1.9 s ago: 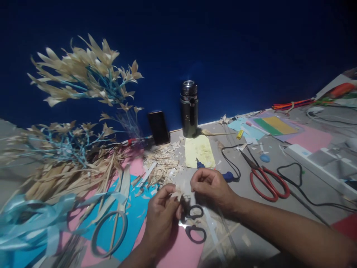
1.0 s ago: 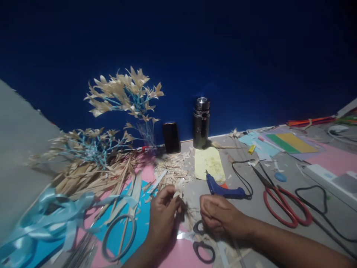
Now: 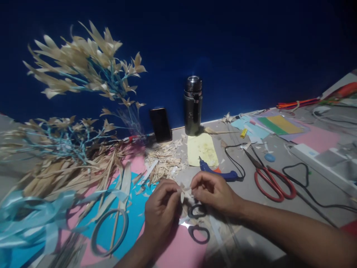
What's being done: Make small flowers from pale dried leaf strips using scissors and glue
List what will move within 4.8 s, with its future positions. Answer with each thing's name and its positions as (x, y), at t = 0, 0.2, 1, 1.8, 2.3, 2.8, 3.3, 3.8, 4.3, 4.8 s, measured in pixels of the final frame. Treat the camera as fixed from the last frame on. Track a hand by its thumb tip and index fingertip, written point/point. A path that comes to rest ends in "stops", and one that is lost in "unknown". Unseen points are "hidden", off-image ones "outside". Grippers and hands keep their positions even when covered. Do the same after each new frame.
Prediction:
small pale dried-leaf flower: (185, 193) (188, 195) (191, 200) (187, 194) (192, 193) (208, 187) (198, 205) (177, 195) (178, 190) (190, 196)
left hand: (178, 190)/(182, 195) (181, 193)/(185, 198) (184, 196)/(189, 204) (191, 195)/(186, 198) (190, 194)/(183, 187) (171, 181)/(167, 187) (189, 201)/(197, 210) (181, 196)/(179, 208) (179, 191)/(177, 206) (190, 196)/(189, 209)
right hand: (189, 195)/(192, 190) (191, 195)/(194, 196) (190, 196)/(195, 198) (194, 188)/(193, 193) (193, 192)/(197, 192) (209, 189)/(204, 188) (196, 205)/(198, 202) (194, 195)/(197, 198) (190, 200)/(194, 199) (192, 194)/(195, 199)

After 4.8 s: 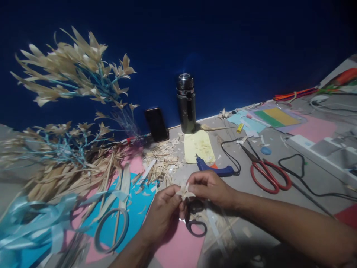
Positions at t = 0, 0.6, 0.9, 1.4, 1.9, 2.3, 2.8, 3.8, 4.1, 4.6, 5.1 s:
left hand: (184, 193)/(185, 205) (192, 197)/(188, 207) (190, 201)/(185, 207) (188, 198)/(184, 203) (188, 199)/(182, 205) (186, 194)/(184, 199) (175, 192)/(181, 198) (184, 190)/(185, 197) (187, 191)/(185, 186) (188, 193)/(184, 194) (186, 190)/(179, 193)
right hand: (185, 190)/(190, 195) (185, 194)/(189, 198) (187, 195)/(189, 200) (188, 191)/(188, 193) (186, 196)/(189, 196) (186, 188)/(190, 192) (185, 202)/(189, 209) (184, 183)/(191, 188) (185, 184)/(191, 188) stops

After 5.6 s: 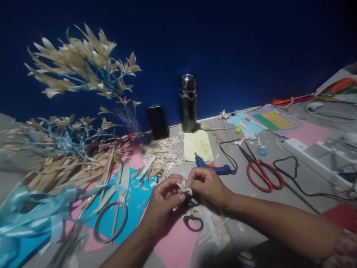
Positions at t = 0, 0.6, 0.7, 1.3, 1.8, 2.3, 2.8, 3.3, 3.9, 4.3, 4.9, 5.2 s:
small pale dried-leaf flower: (185, 188) (187, 191) (187, 191) (184, 195) (185, 198) (185, 196) (181, 187) (180, 186) (178, 187) (179, 188) (180, 187) (176, 184)
left hand: (187, 195)/(182, 185) (186, 193)/(183, 191) (186, 191)/(184, 191) (183, 191)/(183, 196) (185, 191)/(182, 202) (184, 190)/(181, 197) (188, 192)/(186, 184) (187, 192)/(181, 194) (184, 188)/(179, 194) (184, 190)/(177, 194) (183, 188)/(177, 194) (182, 184)/(175, 192)
right hand: (188, 184)/(191, 188) (188, 184)/(191, 188) (188, 183)/(191, 188) (190, 191)/(193, 194) (189, 190)/(193, 193) (190, 187)/(192, 190) (186, 180)/(191, 184) (189, 174)/(194, 179) (184, 188)/(180, 187) (184, 188)/(179, 189) (184, 188)/(178, 187) (179, 197)/(176, 187)

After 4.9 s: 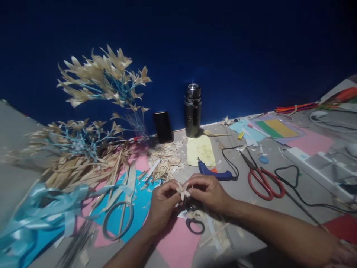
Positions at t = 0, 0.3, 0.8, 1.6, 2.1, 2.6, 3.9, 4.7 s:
small pale dried-leaf flower: (184, 191) (180, 188) (173, 181) (184, 187) (180, 191) (175, 188) (176, 192) (182, 196)
left hand: (186, 192)/(181, 197) (186, 188)/(180, 195) (180, 183)/(176, 189) (187, 190)/(183, 198) (181, 189)/(177, 195) (180, 192)/(177, 183) (175, 195)/(177, 198) (178, 197)/(179, 205)
right hand: (188, 191)/(182, 190) (183, 200)/(179, 190) (187, 178)/(187, 183) (183, 184)/(190, 189) (179, 190)/(184, 197) (184, 188)/(183, 196) (183, 193)/(183, 202) (191, 190)/(189, 198)

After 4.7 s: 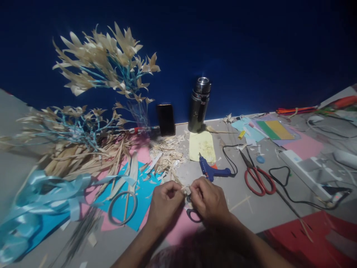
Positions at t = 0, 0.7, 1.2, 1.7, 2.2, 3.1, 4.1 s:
small pale dried-leaf flower: (186, 191) (185, 195) (184, 189) (185, 194) (192, 195) (190, 198) (187, 195)
left hand: (183, 191)/(183, 198) (188, 195)/(185, 202) (185, 187)/(183, 184) (191, 195)/(186, 198) (187, 191)/(190, 200) (190, 194)/(193, 202) (179, 192)/(185, 196)
right hand: (195, 185)/(193, 193) (191, 193)/(182, 189) (189, 188)/(191, 195) (186, 194)/(189, 193) (194, 189)/(195, 193) (193, 194)/(192, 197) (187, 199)/(193, 202)

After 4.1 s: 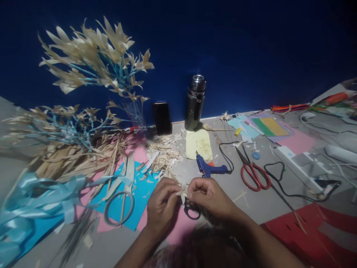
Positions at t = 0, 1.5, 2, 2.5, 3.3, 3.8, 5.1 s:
small pale dried-leaf flower: (183, 193) (154, 185) (151, 179) (148, 174) (165, 173) (162, 169) hidden
small pale leaf petal piece: hidden hidden hidden (174, 146) (175, 178) (173, 176) (184, 149)
left hand: (176, 190)/(182, 194) (163, 183)/(159, 185) unknown
right hand: (183, 197)/(189, 199) (190, 137)/(189, 140) (179, 138)/(180, 141) (175, 146)/(179, 152) (178, 182)/(179, 185) (177, 182)/(178, 183) (217, 172)/(208, 166)

